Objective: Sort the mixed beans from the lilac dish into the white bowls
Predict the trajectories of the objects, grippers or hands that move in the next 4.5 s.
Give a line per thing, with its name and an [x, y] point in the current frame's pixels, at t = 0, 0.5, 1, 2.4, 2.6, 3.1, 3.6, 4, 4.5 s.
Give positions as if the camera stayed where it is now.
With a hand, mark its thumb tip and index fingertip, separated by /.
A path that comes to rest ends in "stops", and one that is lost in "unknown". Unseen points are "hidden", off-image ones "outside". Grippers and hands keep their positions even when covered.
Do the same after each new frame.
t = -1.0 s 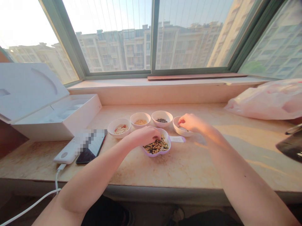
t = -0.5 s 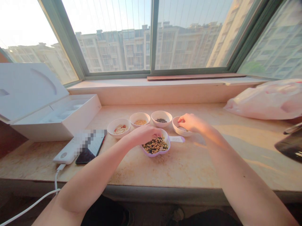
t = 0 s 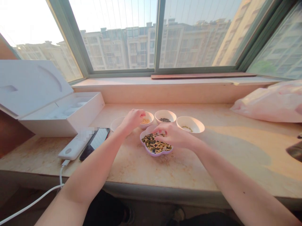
small green bean: hidden hidden hidden hidden [146, 142] [161, 122] [185, 121] hidden hidden
left hand: [142, 117]/[144, 119] [143, 119]/[145, 121] [144, 119]/[146, 121] [146, 121]/[149, 122] [146, 121]/[148, 123] [147, 120]/[150, 122] [149, 140]/[151, 145] [150, 140]/[151, 146] [150, 136]/[152, 138]
right hand: [156, 138]/[153, 137] [148, 147]/[143, 143] [151, 143]/[150, 146] [148, 144]/[146, 146] [149, 143]/[147, 145] [164, 122]/[165, 125] [187, 125]/[184, 125] [185, 124]/[183, 124] [184, 123]/[182, 123]

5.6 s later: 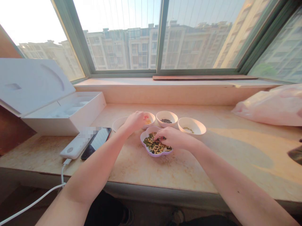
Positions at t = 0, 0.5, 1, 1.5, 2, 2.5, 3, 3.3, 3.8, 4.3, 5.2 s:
small black bean: hidden [154, 140] [156, 132] [168, 116] [169, 115] hidden hidden hidden hidden hidden hidden
small yellow bean: hidden hidden hidden hidden hidden [161, 139] [158, 129] [148, 117] hidden hidden hidden
left hand: [145, 119]/[147, 121] [146, 122]/[148, 123] [146, 120]/[149, 122] [154, 129]/[158, 131] [159, 141]/[160, 146] [158, 141]/[159, 146] [157, 132]/[157, 135] [147, 119]/[146, 124] [145, 119]/[148, 121] [147, 121]/[149, 124] [147, 123]/[149, 125]
right hand: [163, 141]/[153, 143] [161, 141]/[154, 144] [157, 133]/[156, 132] [167, 118]/[167, 117] [171, 118]/[168, 117] [171, 118]/[168, 119] [168, 120]/[166, 121] [162, 136]/[156, 136] [153, 145]/[150, 146] [156, 142]/[151, 145] [154, 139]/[148, 138]

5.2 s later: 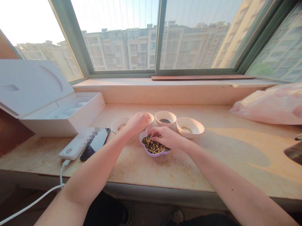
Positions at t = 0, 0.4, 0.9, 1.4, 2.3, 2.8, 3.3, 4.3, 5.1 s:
small black bean: hidden [150, 139] [156, 126] [162, 119] hidden hidden hidden hidden hidden
small yellow bean: hidden hidden hidden hidden [161, 133] [146, 115] hidden hidden hidden
right hand: [153, 139]/[147, 138] [155, 139]/[150, 142] [156, 128]/[154, 131] [166, 121]/[161, 121] [166, 121]/[163, 121] [155, 135]/[152, 135] unknown

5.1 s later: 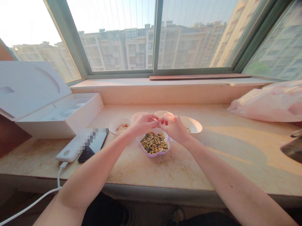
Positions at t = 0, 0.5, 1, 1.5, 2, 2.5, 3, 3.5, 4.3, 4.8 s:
left hand: [160, 123]/[161, 124] [141, 118]/[142, 123] [142, 119]/[146, 121] [143, 119]/[147, 121] [154, 120]/[155, 122] [160, 121]/[161, 122] [141, 119]/[142, 123] [141, 121]/[140, 127] [156, 122]/[159, 121] [149, 116]/[150, 121]
right hand: [157, 124]/[158, 126] [147, 147]/[144, 147] unknown

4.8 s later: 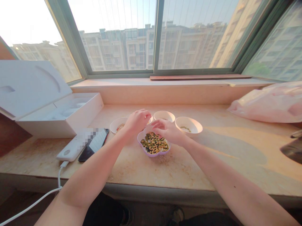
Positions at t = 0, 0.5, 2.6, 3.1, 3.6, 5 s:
left hand: [149, 116]/[150, 121] [141, 121]/[141, 127] [149, 131]/[155, 135] [150, 138]/[157, 143] [150, 138]/[155, 144] [157, 117]/[160, 118]
right hand: [153, 130]/[151, 127] [147, 142]/[144, 139] [179, 119]/[178, 122] [186, 127]/[182, 128] [186, 128]/[183, 130] [166, 124]/[167, 125]

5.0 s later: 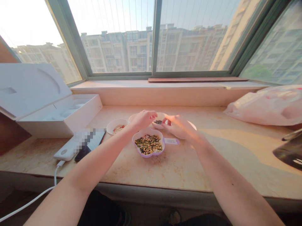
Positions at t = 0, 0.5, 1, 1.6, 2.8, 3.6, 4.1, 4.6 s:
left hand: [154, 119]/[157, 120] [146, 130]/[150, 134] [148, 140]/[150, 145] [141, 120]/[141, 125] [147, 123]/[147, 128] [147, 120]/[148, 122] [146, 128]/[151, 132] [150, 139]/[149, 144]
right hand: [162, 126]/[163, 127] [158, 128]/[160, 130] [156, 132]/[157, 134] [158, 133]/[154, 134] [150, 135]/[148, 135] [153, 124]/[154, 120] [153, 125]/[152, 122] [155, 123]/[154, 122]

